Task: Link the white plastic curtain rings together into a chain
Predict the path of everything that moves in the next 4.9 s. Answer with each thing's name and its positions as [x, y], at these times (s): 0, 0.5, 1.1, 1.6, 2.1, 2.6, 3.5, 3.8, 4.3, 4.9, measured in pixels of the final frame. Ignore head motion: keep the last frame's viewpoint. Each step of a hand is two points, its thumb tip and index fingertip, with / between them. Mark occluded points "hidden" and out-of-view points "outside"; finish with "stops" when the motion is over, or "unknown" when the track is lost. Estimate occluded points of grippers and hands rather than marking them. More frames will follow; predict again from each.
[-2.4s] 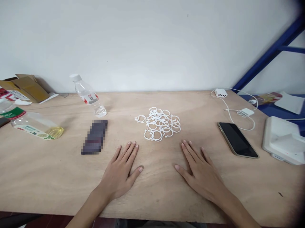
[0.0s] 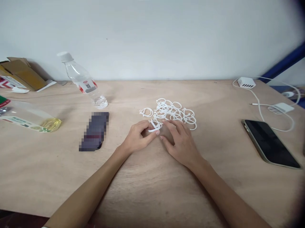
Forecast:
white plastic curtain ring: [154, 129] [161, 136] [170, 142] [166, 140] [158, 136] [159, 142] [149, 147] [151, 149] [149, 146] [149, 146]
white plastic curtain ring: [155, 125] [164, 132] [174, 133] [174, 134] [178, 125] [163, 133] [163, 133] [163, 133] [167, 138] [174, 133]
left hand: [158, 132]/[154, 132] [160, 138]/[160, 140] [163, 145]/[162, 138] [165, 146]/[165, 144] [155, 142]/[157, 141] [154, 147]/[156, 146] [153, 143]/[144, 152] [154, 144]/[145, 153] [152, 142]/[145, 152] [151, 140]/[146, 152]
right hand: [164, 135]/[162, 121] [162, 137]/[160, 124] [176, 128]/[171, 125] [175, 128]/[171, 126] [182, 124]/[180, 123] [168, 135]/[163, 135] [157, 140]/[158, 149] [168, 132]/[165, 138] [164, 138]/[160, 139] [177, 126]/[178, 128]

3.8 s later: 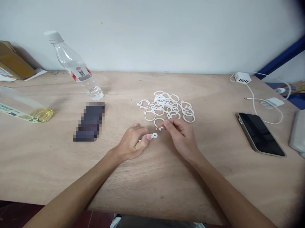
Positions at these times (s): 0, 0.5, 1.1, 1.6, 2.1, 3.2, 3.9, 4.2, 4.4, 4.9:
white plastic curtain ring: [148, 137] [146, 135] [146, 135] [157, 140] stops
white plastic curtain ring: [160, 124] [164, 128] [171, 122] [162, 126] [151, 128] [149, 132] [150, 130] [150, 130] [150, 130] [152, 133]
left hand: [151, 132]/[142, 142] [149, 130]/[142, 141] [148, 129]/[143, 141] [160, 141]/[153, 120] [152, 131]/[153, 122] [154, 132]/[154, 137] [159, 130]/[158, 138] [160, 130]/[159, 138] [158, 131]/[160, 136] [159, 137]/[157, 131]
right hand: [165, 121]/[162, 128] [161, 128]/[158, 129] [175, 114]/[176, 117] [166, 120]/[165, 121] [158, 124]/[157, 129] [158, 125]/[156, 133] [159, 123]/[157, 130] [159, 123]/[158, 132] [160, 122]/[158, 129] [177, 136]/[173, 130]

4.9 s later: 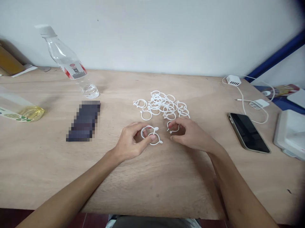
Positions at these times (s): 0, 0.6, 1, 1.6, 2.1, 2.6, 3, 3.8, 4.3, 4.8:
white plastic curtain ring: [154, 139] [155, 148] stops
white plastic curtain ring: [148, 132] [152, 148] [144, 151] stops
white plastic curtain ring: [173, 127] [167, 121] [152, 128] [149, 128] [149, 127] [148, 125] [149, 126] [147, 132] [147, 136] [147, 136]
white plastic curtain ring: [146, 115] [146, 115] [146, 115] [146, 115] [146, 115] [146, 115] [146, 115] [145, 115] [148, 120] [149, 124]
left hand: [156, 136]/[154, 130] [163, 156]/[160, 145] [158, 140]/[153, 121] [155, 134]/[151, 123] [150, 128]/[149, 120] [152, 127]/[154, 125] [151, 128]/[152, 136] [151, 136]/[152, 127] [146, 124]/[149, 127] [146, 127]/[151, 129]
right hand: [173, 135]/[169, 130] [166, 118]/[166, 118] [157, 120]/[156, 122] [161, 117]/[155, 124] [156, 122]/[153, 123] [159, 119]/[155, 122] [155, 122]/[152, 125] [152, 121]/[144, 117] [154, 128]/[151, 128] [155, 127]/[151, 128]

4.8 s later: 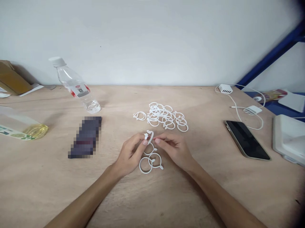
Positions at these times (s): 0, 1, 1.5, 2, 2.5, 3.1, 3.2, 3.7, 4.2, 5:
white plastic curtain ring: [149, 137] [146, 144] [144, 142] [145, 143] stops
white plastic curtain ring: [141, 115] [141, 115] [141, 115] [141, 115] [141, 115] [140, 115] [139, 115] [149, 134] [149, 144] [145, 147]
left hand: [146, 141]/[151, 142] [147, 148]/[152, 151] [145, 141]/[146, 137] [143, 138]/[143, 148] [146, 139]/[145, 149] [153, 146]/[150, 142] [153, 148]/[151, 142] [149, 140]/[144, 127] [151, 151]/[148, 136] [147, 142]/[149, 143]
right hand: [154, 140]/[151, 142] [152, 139]/[152, 143] [151, 139]/[149, 143] [151, 138]/[148, 145] [150, 139]/[151, 149] [143, 120]/[139, 118] [141, 118]/[139, 119] [152, 134]/[152, 139] [152, 146]/[151, 152] [153, 144]/[150, 145]

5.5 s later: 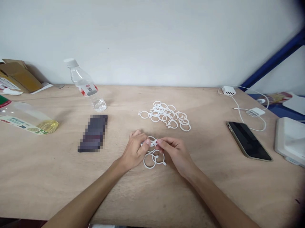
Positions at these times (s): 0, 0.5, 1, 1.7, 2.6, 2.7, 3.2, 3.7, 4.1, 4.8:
white plastic curtain ring: [173, 124] [173, 124] [172, 126] [167, 133] [156, 138] [156, 139] [149, 145] [150, 146] [146, 139] [146, 140]
white plastic curtain ring: [144, 114] [144, 114] [144, 114] [144, 114] [144, 114] [144, 114] [144, 114] [144, 114] [144, 114] [156, 122]
left hand: [151, 139]/[144, 150] [151, 138]/[145, 150] [150, 137]/[145, 149] [151, 135]/[147, 147] [153, 142]/[153, 147] [155, 145]/[154, 147] [155, 144]/[148, 150] [152, 143]/[151, 151] [147, 136]/[143, 147] [147, 136]/[145, 147]
right hand: [156, 139]/[156, 148] [156, 139]/[157, 148] [171, 130]/[170, 129] [170, 129]/[169, 132] [163, 134]/[159, 136] [161, 134]/[160, 138] [156, 138]/[155, 145] [156, 140]/[156, 144] [151, 121]/[149, 124] [161, 123]/[159, 127]

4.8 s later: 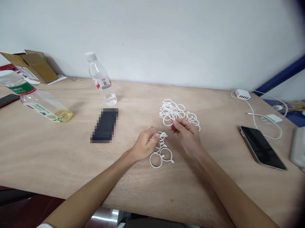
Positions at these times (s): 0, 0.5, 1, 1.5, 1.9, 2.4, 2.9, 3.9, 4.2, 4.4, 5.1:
white plastic curtain ring: [168, 120] [171, 132] [168, 135] [161, 139] [160, 138] [160, 139] [160, 139] [160, 138] [160, 138] [159, 138] [160, 141]
white plastic curtain ring: hidden [178, 117] [178, 117] [178, 117] [178, 117] [178, 117] [176, 119] [175, 122] [184, 122] [184, 123] [177, 130]
left hand: [160, 131]/[155, 143] [163, 135]/[168, 137] [162, 137]/[165, 141] [165, 137]/[158, 143] [164, 136]/[155, 145] [163, 136]/[156, 146] [163, 136]/[155, 146] [164, 137]/[158, 144] [164, 136]/[158, 144] [163, 136]/[158, 144] [165, 142]/[165, 139]
right hand: [174, 121]/[171, 125] [174, 137]/[172, 139] [177, 129]/[172, 137] [168, 132]/[166, 139] [167, 134]/[165, 142] [166, 134]/[165, 142] [177, 123]/[179, 121] [183, 123]/[181, 122] [184, 126]/[181, 126] [185, 126]/[182, 126] [176, 123]/[174, 124]

